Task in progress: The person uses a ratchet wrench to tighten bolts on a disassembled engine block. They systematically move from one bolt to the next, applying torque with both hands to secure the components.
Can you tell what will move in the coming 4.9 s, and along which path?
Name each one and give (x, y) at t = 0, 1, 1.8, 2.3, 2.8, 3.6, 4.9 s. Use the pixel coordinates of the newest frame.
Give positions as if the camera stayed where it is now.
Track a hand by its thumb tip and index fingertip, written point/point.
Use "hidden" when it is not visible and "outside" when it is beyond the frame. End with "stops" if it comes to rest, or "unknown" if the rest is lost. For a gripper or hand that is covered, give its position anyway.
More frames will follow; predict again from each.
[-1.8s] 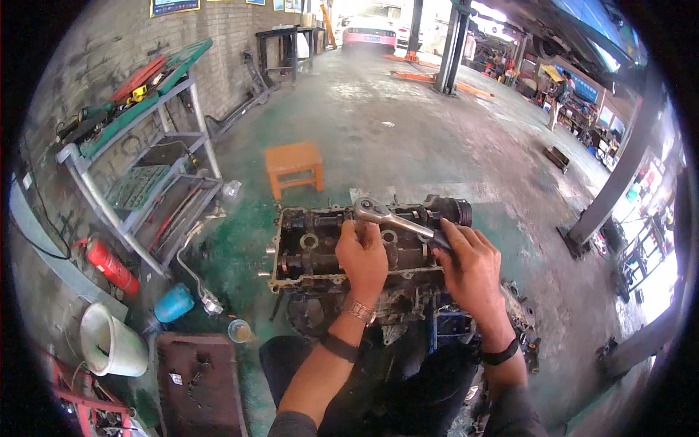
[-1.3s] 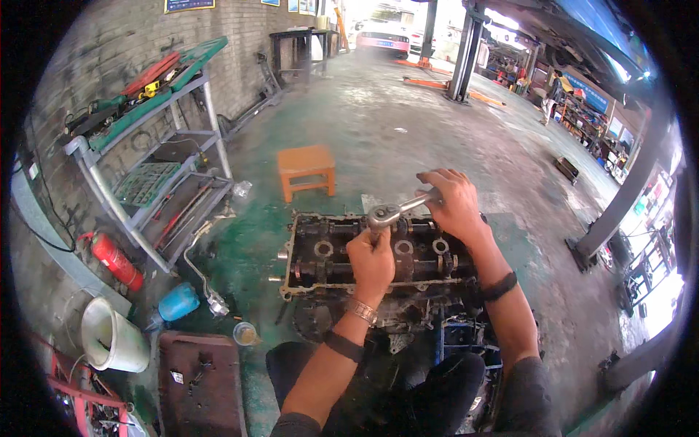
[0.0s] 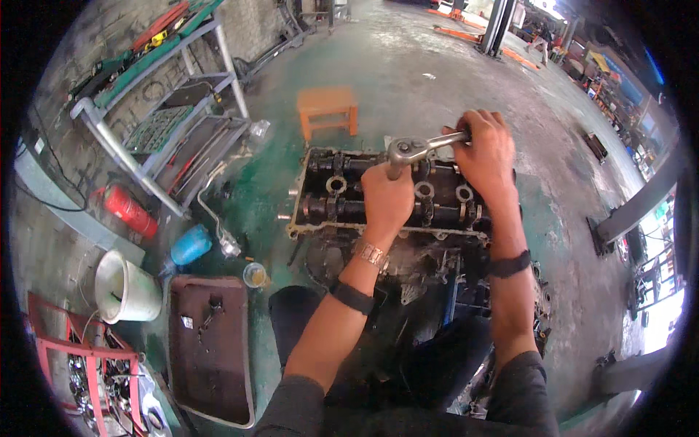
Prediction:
chrome ratchet wrench with socket extension: (435, 143) (434, 138) (397, 128) (394, 127) (399, 128) (404, 102) (367, 110)
left hand: (406, 161)/(397, 184) (410, 164)/(406, 181) (402, 169)/(395, 188) (399, 166)/(392, 187) (399, 162)/(392, 188) (386, 118)/(374, 154) (381, 140)/(378, 167)
right hand: (450, 130)/(466, 131) (446, 123)/(445, 106) (366, 104)/(380, 97) (370, 96)/(385, 99) (380, 97)/(392, 98) (437, 97)/(442, 94) (359, 95)/(366, 78)

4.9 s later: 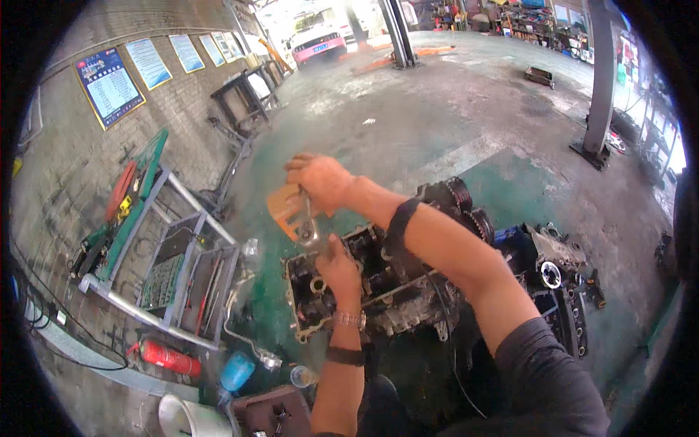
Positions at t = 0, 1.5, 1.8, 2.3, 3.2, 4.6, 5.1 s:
chrome ratchet wrench with socket extension: (307, 212) (381, 237) (365, 197) (326, 206) (375, 252) (381, 213) (384, 236)
left hand: (330, 231)/(341, 254) (349, 225)/(356, 238) (349, 223)/(359, 243) (349, 221)/(360, 242) (352, 239)/(356, 246) (355, 225)/(359, 244) (356, 231)/(360, 247)
right hand: (296, 202)/(293, 184) (430, 274)/(403, 244) (389, 184)/(370, 171) (301, 200)/(297, 185) (415, 307)/(389, 272) (397, 224)/(390, 198) (425, 264)/(393, 229)

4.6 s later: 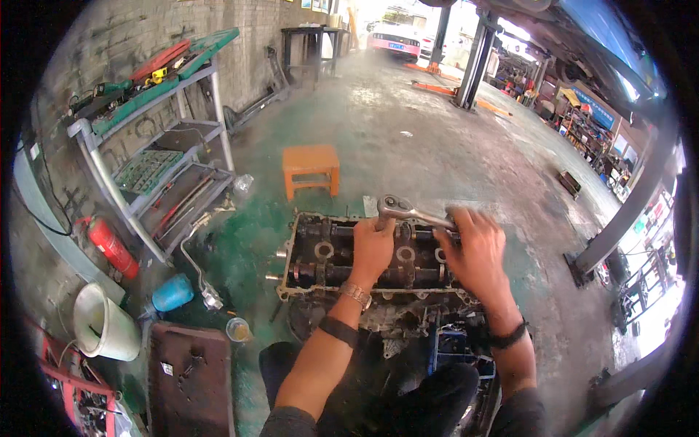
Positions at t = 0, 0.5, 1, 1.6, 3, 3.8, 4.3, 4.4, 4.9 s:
chrome ratchet wrench with socket extension: (426, 217) (422, 238) (397, 184) (433, 218) (373, 184) (425, 235) (426, 230) (426, 219) (380, 189)
right hand: (439, 233)/(449, 209) (454, 279)/(448, 236) (373, 163)/(376, 144) (450, 241)/(461, 216) (342, 169)/(343, 145) (445, 290)/(453, 248) (470, 271)/(456, 232) (471, 242)/(457, 210) (343, 169)/(342, 145)

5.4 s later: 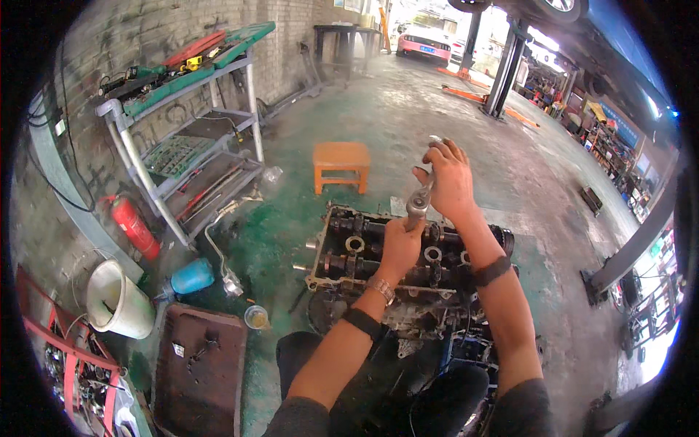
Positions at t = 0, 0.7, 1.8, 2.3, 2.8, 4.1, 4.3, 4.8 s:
chrome ratchet wrench with socket extension: (427, 185) (450, 237) (443, 191) (448, 238) (452, 216) (439, 219) (417, 249) (443, 208)
left hand: (426, 212)/(414, 237) (421, 216)/(413, 232) (425, 213)/(413, 237) (423, 215)/(413, 235) (421, 205)/(416, 227) (410, 197)/(406, 220) (413, 202)/(405, 226) (412, 209)/(402, 230)
right hand: (419, 171)/(429, 161) (478, 295)/(481, 252) (454, 182)/(460, 178) (464, 296)/(471, 254) (485, 247)/(478, 218) (463, 262)/(476, 238) (442, 313)/(454, 276) (475, 220)/(472, 198)

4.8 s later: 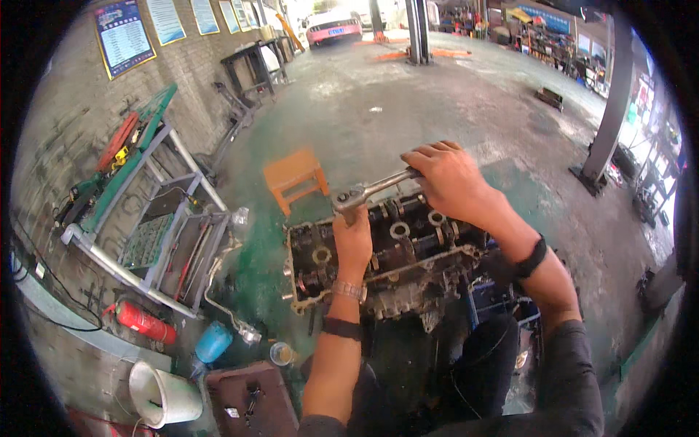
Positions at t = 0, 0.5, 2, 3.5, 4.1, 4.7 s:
chrome ratchet wrench with socket extension: (384, 184) (327, 180) (389, 193) (396, 217) (390, 186) (329, 181)
right hand: (421, 181)/(407, 161) (307, 175)/(303, 158) (439, 203)/(422, 177) (439, 257)/(440, 214) (436, 183)/(420, 162) (315, 170)/(316, 157)

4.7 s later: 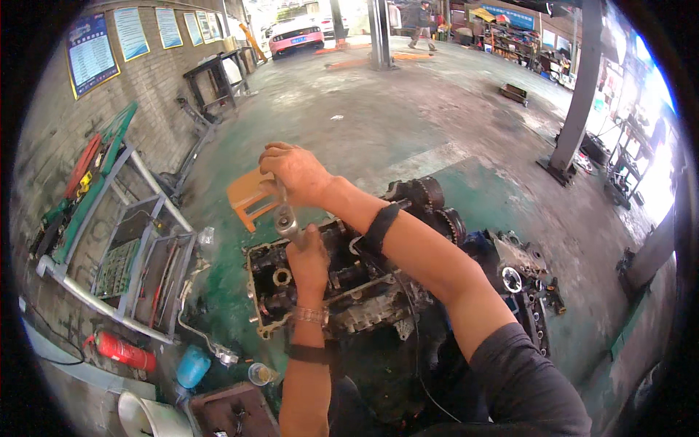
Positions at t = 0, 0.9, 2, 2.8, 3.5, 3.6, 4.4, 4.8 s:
chrome ratchet wrench with socket extension: (283, 200) (319, 253) (261, 196) (326, 257) (347, 191) (337, 184) (332, 189) (348, 261)
left hand: (309, 222)/(317, 242) (303, 223)/(309, 243) (285, 209)/(291, 234) (304, 212)/(307, 224) (333, 217)/(332, 232) (337, 216)/(334, 230) (317, 215)/(324, 238) (326, 225)/(331, 238)
right hand: (268, 190)/(268, 176) (375, 309)/(365, 268) (270, 187)/(265, 173) (373, 332)/(366, 282) (365, 177)/(356, 161) (330, 170)/(322, 154) (345, 178)/(345, 161) (384, 338)/(374, 287)

